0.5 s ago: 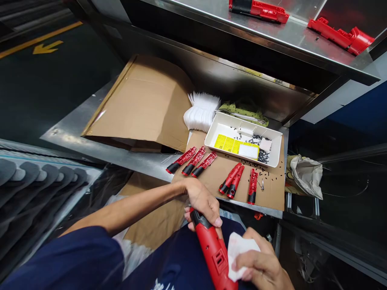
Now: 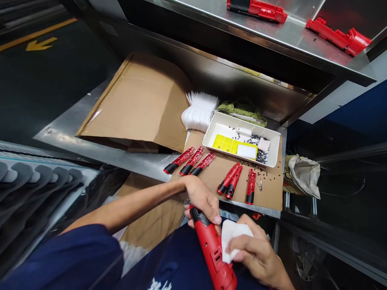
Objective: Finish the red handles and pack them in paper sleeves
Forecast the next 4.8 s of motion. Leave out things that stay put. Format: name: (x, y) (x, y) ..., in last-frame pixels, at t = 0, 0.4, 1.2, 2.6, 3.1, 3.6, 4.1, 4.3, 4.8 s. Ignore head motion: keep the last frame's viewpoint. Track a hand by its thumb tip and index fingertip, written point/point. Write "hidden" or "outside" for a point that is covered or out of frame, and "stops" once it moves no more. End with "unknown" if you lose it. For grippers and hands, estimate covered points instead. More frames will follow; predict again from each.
white sponge block: (234, 239) (253, 229) (287, 212) hidden hidden outside (261, 163) (245, 178) (237, 184)
red and black handle shell: (212, 248) (212, 246) (213, 171) hidden hidden (210, 170) stops
red and black handle shell: (228, 178) (228, 178) (228, 178) hidden hidden (267, 200) (233, 192) (234, 190) (236, 187)
left hand: (222, 231)/(204, 253) (225, 228)/(206, 252) (208, 181)/(211, 169) unknown

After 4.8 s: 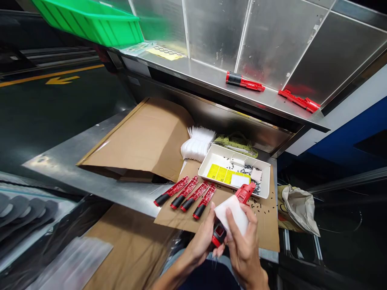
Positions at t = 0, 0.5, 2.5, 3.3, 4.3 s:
white sponge block: (232, 214) (247, 204) (283, 226) (249, 210) (273, 221)
left hand: (218, 201)/(238, 212) (222, 213)/(233, 211) (225, 206)/(245, 220) (225, 205)/(238, 223) (229, 206)/(240, 226)
right hand: (240, 220)/(238, 201) (246, 215)/(244, 196) (280, 244)/(284, 214) (249, 220)/(245, 205) (266, 222)/(262, 216)

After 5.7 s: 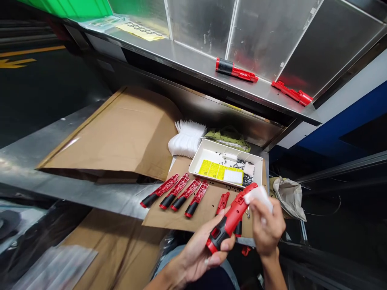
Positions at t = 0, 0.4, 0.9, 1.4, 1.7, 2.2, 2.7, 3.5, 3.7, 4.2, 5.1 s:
white sponge block: (259, 199) (260, 204) (263, 193) (270, 194) (285, 208) (226, 289) outside outside outside (273, 252) (264, 232)
red and black handle shell: (232, 218) (231, 220) (236, 221) (236, 220) (223, 231) outside outside outside outside (204, 214) (207, 201)
left hand: (225, 208)/(240, 224) (228, 208)/(238, 210) (231, 211)/(236, 205) (231, 212)/(237, 206) (212, 216)/(227, 221) (192, 263)/(204, 274) (193, 285)/outside outside (197, 275)/(206, 278) (198, 220)/(203, 206) (221, 221)/(217, 210)
right hand: (251, 211)/(244, 209) (257, 204)/(252, 200) (260, 203)/(253, 199) (268, 201)/(261, 197) (276, 218)/(278, 203) outside outside outside outside (281, 260)/(275, 241) (267, 236)/(261, 216)

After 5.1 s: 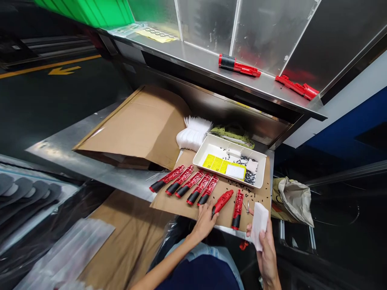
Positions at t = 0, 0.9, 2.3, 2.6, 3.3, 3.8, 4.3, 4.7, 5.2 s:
white sponge block: (259, 225) (229, 206) (235, 200) (245, 191) (262, 186) (261, 187) (242, 241) (222, 266) (219, 289)
red and black handle shell: (221, 203) (229, 207) (232, 203) (231, 204) (234, 203) (234, 202) (199, 254) (197, 266) (193, 274)
left hand: (220, 211)/(218, 201) (216, 202)/(230, 201) (223, 188)/(231, 205) (220, 189)/(235, 199) (222, 190)/(236, 197) (224, 195)/(236, 200) (215, 194)/(220, 209) (214, 229)/(224, 234) (219, 201)/(220, 221)
right hand: (261, 228)/(258, 210) (237, 208)/(235, 190) (240, 208)/(235, 190) (242, 203)/(240, 186) (255, 197)/(258, 181) (254, 201)/(252, 185) (243, 263)/(237, 231) (221, 288)/(209, 278) outside

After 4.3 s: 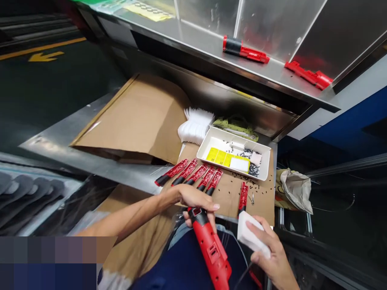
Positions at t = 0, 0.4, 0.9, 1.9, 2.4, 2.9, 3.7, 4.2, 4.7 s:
white sponge block: (252, 234) (235, 257) (233, 279) (224, 255) (224, 261) (287, 223) (269, 214) (268, 212) (249, 201)
red and black handle shell: (210, 246) (209, 257) (206, 263) (205, 260) (206, 258) (215, 222) (224, 187) stops
red and black handle shell: (243, 198) (243, 198) (243, 198) (243, 198) (243, 198) (243, 198) (243, 198) (241, 204) (249, 220)
left hand: (222, 189)/(227, 203) (224, 223)/(233, 226) (226, 195)/(227, 213) (222, 230)/(225, 242) (222, 215)/(230, 220) unknown
right hand: (255, 254)/(247, 224) (235, 278)/(222, 268) (228, 286)/(220, 287) (225, 280)/(219, 283) (226, 287)/(218, 288) (292, 234)/(280, 213) (270, 213)/(264, 210) (272, 214)/(265, 203) (252, 204)/(248, 189)

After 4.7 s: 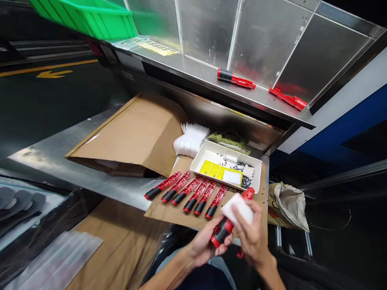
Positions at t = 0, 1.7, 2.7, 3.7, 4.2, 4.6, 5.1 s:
white sponge block: (238, 211) (233, 212) (262, 197) (254, 207) (240, 272) outside outside
red and black handle shell: (230, 221) (230, 214) (232, 218) (226, 216) (193, 283) outside outside
left hand: (226, 207)/(232, 228) (229, 208)/(226, 223) (230, 205)/(234, 208) (229, 205)/(232, 205) (196, 231)/(206, 244) (201, 225)/(205, 241) (199, 260)/(213, 271)
right hand: (241, 215)/(237, 198) (241, 221)/(232, 203) (257, 208)/(254, 191) (252, 215)/(248, 198) outside/(232, 272) outside outside

